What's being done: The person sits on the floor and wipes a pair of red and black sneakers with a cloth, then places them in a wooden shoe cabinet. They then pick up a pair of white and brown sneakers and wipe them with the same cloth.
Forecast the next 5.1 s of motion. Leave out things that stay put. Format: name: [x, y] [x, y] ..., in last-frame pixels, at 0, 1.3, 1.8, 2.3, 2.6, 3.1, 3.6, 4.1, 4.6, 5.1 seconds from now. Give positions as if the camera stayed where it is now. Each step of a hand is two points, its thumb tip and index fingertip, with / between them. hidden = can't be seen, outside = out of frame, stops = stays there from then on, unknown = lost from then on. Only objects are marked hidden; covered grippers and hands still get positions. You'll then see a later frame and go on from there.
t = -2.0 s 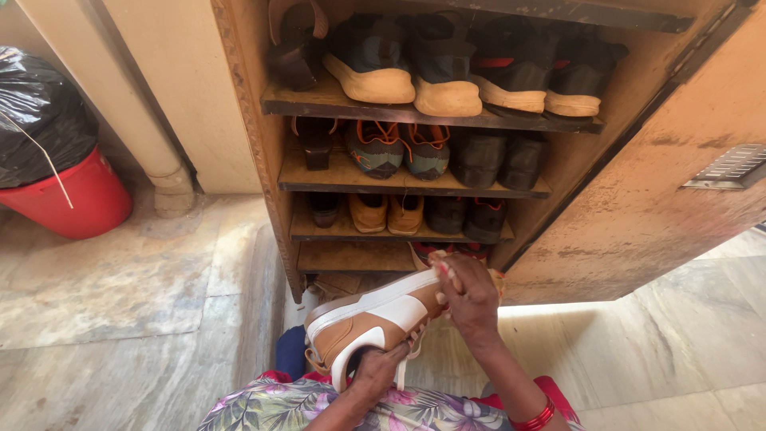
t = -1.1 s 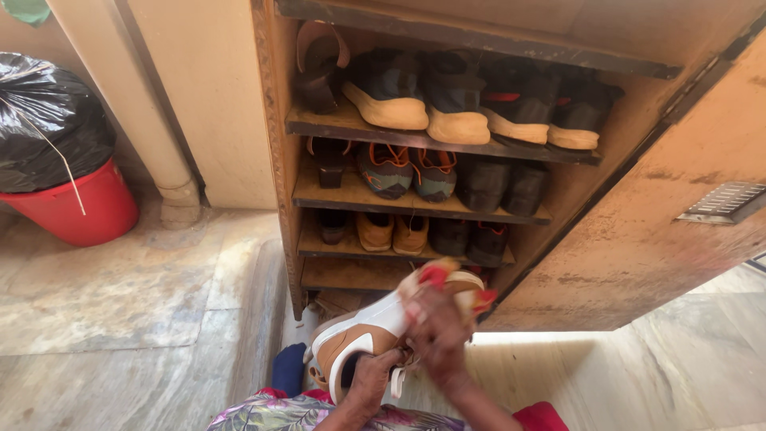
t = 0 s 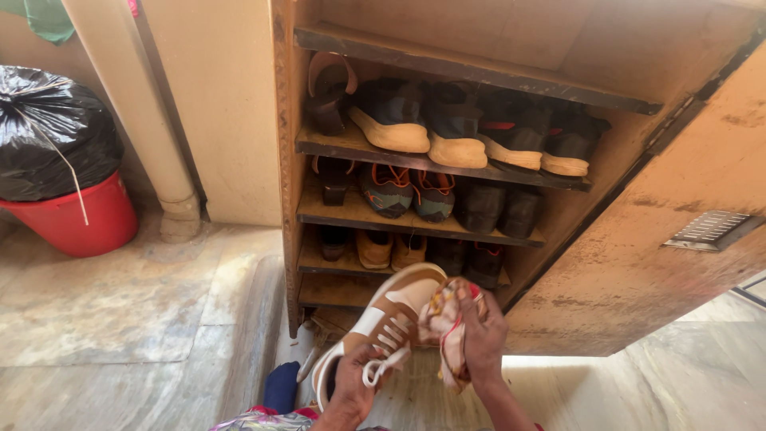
white and brown sneaker: [383, 328] [397, 336] [394, 337] [389, 331] [391, 331] [392, 334] [384, 317] [374, 310] [385, 320] [394, 330]
red and cream patterned cloth: [450, 321] [453, 295] [453, 304] [420, 315] [441, 317] [434, 310] [402, 342] [400, 333] [426, 307] [466, 290]
left hand: [376, 348]/[383, 349] [383, 346]/[396, 339] [381, 354]/[393, 348] [371, 350]/[383, 343] [377, 356]/[388, 356] [375, 350]/[383, 339] [350, 330]/[369, 321] [344, 323]/[358, 314] [359, 336]/[371, 327] [370, 341]/[383, 337]
right hand: [464, 294]/[459, 289] [434, 302]/[431, 291] [428, 305]/[418, 297] [417, 347]/[412, 323] [418, 319]/[415, 309] [431, 324]/[426, 298] [403, 362]/[399, 341] [395, 370]/[391, 339] [422, 330]/[423, 301] [461, 311]/[464, 287]

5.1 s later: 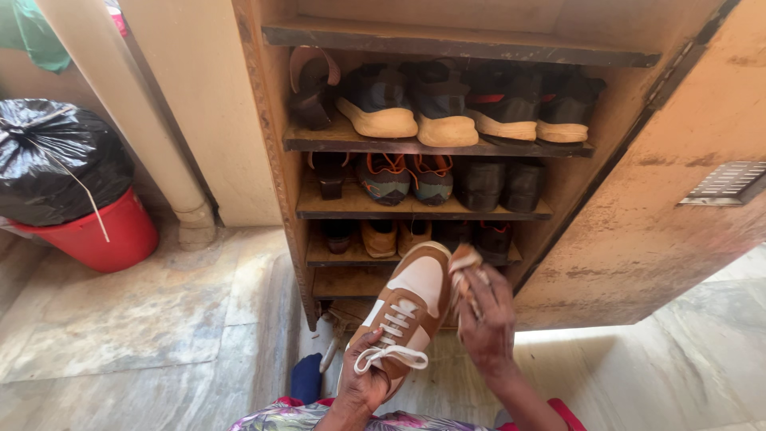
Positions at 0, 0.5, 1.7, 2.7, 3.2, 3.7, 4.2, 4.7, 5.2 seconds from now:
white and brown sneaker: [400, 318] [382, 305] [366, 307] [397, 331] [405, 338] [385, 339] [384, 340] [383, 339] [379, 335]
red and cream patterned cloth: [467, 273] [420, 301] [413, 303] [476, 280] [392, 332] [451, 287] [435, 339] [431, 298] [421, 293]
left hand: [376, 331]/[390, 326] [354, 319]/[364, 310] [340, 323]/[356, 307] [404, 359]/[409, 352] [417, 374]/[418, 368] [414, 369]/[411, 369] [404, 366]/[403, 376] [413, 364]/[409, 363] [406, 360]/[406, 350]
right hand: [463, 295]/[464, 271] [416, 336]/[414, 302] [408, 337]/[412, 304] [454, 304]/[453, 278] [380, 380]/[364, 366] [438, 311]/[427, 297] [446, 323]/[426, 315] [413, 303]/[414, 288] [401, 308]/[403, 293]

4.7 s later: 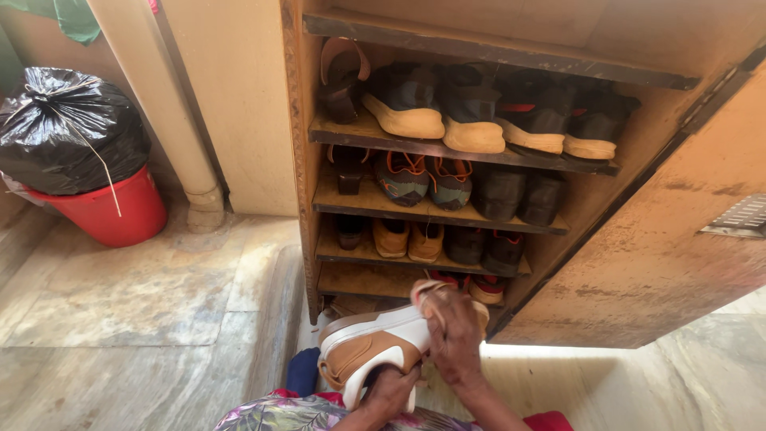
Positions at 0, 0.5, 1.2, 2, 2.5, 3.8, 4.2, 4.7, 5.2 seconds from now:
white and brown sneaker: [390, 341] [387, 337] [391, 332] [393, 332] [401, 323] [412, 317] [386, 303] [393, 309] [379, 298]
red and cream patterned cloth: [445, 304] [435, 298] [443, 294] [465, 285] [471, 284] [468, 283] [405, 313] [417, 297] [405, 339]
left hand: [418, 369]/[414, 368] [413, 364]/[413, 354] [412, 363]/[418, 349] [415, 358]/[414, 345] [394, 343]/[405, 338] [418, 355]/[426, 351] [355, 309]/[387, 300] [373, 321]/[386, 315] [350, 311]/[378, 303]
right hand: [428, 308]/[428, 293] [414, 312]/[418, 297] [428, 308]/[432, 294] [444, 299]/[450, 285] [459, 297]/[473, 271] [454, 298]/[467, 273] [403, 344]/[405, 314] [409, 326]/[414, 295] [385, 367]/[386, 333]

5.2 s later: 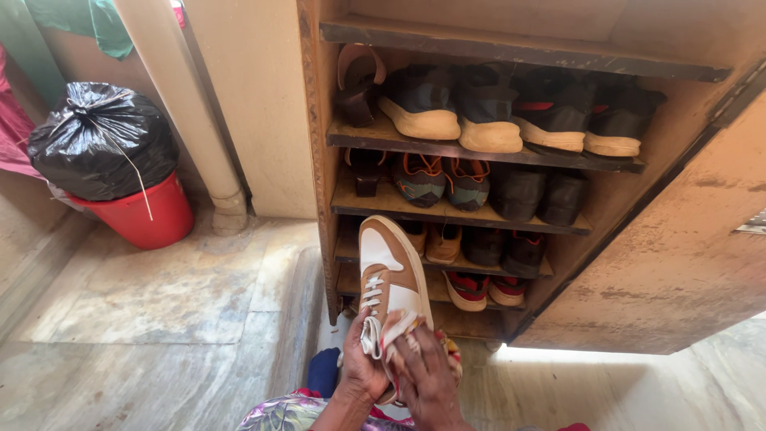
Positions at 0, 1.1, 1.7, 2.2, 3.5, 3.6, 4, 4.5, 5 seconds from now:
white and brown sneaker: [393, 299] [424, 324] [426, 344] [429, 337] [415, 333] [414, 333] [416, 333] [419, 324] [417, 300]
red and cream patterned cloth: [419, 340] [476, 303] [435, 342] [415, 343] [486, 296] [473, 307] [476, 303] [498, 287] [426, 310]
left hand: [364, 311]/[392, 304] [439, 365]/[442, 362] [435, 395]/[438, 379] [431, 384]/[446, 361] [435, 365]/[441, 347] [435, 365]/[441, 347] [435, 366]/[441, 344] [429, 367]/[434, 353] [407, 349]/[415, 334]
right hand: [398, 368]/[399, 334] [440, 321]/[437, 299] [399, 367]/[390, 340] [382, 374]/[374, 350] [464, 308]/[470, 294] [439, 321]/[445, 308] [443, 318]/[447, 302] [480, 303]/[499, 279] [422, 339]/[423, 312]

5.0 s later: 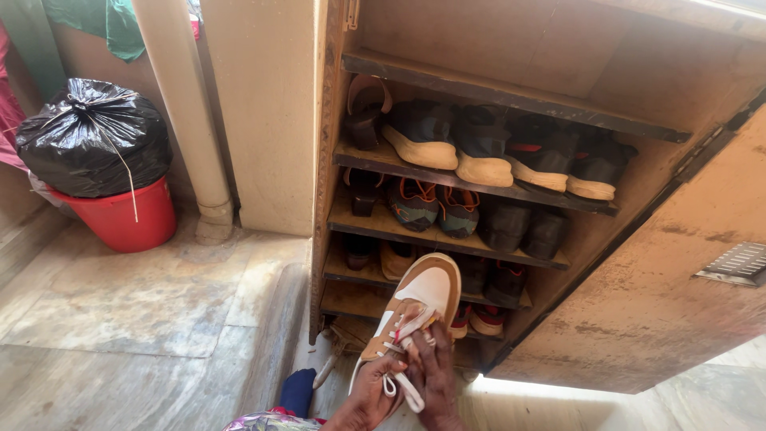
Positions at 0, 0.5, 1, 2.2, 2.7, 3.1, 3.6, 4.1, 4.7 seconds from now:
white and brown sneaker: [409, 318] [411, 322] [382, 293] [393, 357] [408, 377] [402, 368] [409, 391] [410, 372] [406, 362]
red and cream patterned cloth: [419, 328] [434, 310] [412, 357] [417, 350] [411, 346] [415, 351] [431, 369] [420, 352] [415, 340]
left hand: [396, 367]/[405, 353] [392, 337]/[420, 338] [340, 311]/[379, 303] [435, 429]/[433, 409] [424, 421]/[434, 401] [425, 420]/[434, 406] [445, 427]/[452, 410] [438, 420]/[450, 408] [433, 407]/[443, 379]
right hand: [413, 356]/[416, 329] [421, 337]/[432, 307] [387, 391]/[388, 369] [409, 374]/[401, 354] [389, 392]/[380, 374] [402, 391]/[397, 369] [388, 382]/[390, 376] [414, 358]/[416, 342] [402, 363]/[403, 339]

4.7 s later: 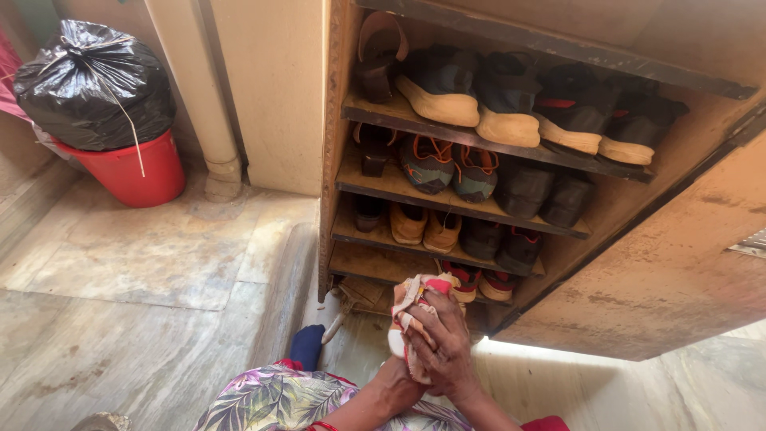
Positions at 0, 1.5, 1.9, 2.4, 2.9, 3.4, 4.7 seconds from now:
white and brown sneaker: [413, 328] [398, 306] [402, 310] [413, 306] [408, 285] [393, 285] [398, 308]
red and cream patterned cloth: [424, 309] [471, 294] [465, 292] [492, 285] [427, 303] [411, 321] [440, 371]
left hand: [439, 372]/[451, 346] [407, 339]/[420, 319] [417, 336]/[421, 333] [418, 328]/[417, 317] [395, 303]/[403, 300] [374, 296]/[384, 294] [403, 318]/[416, 329]
right hand: [410, 330]/[412, 308] [443, 317]/[442, 296] [433, 313]/[440, 291] [471, 295]/[493, 273] [405, 336]/[409, 307] [385, 367]/[408, 327] [425, 331]/[433, 307]

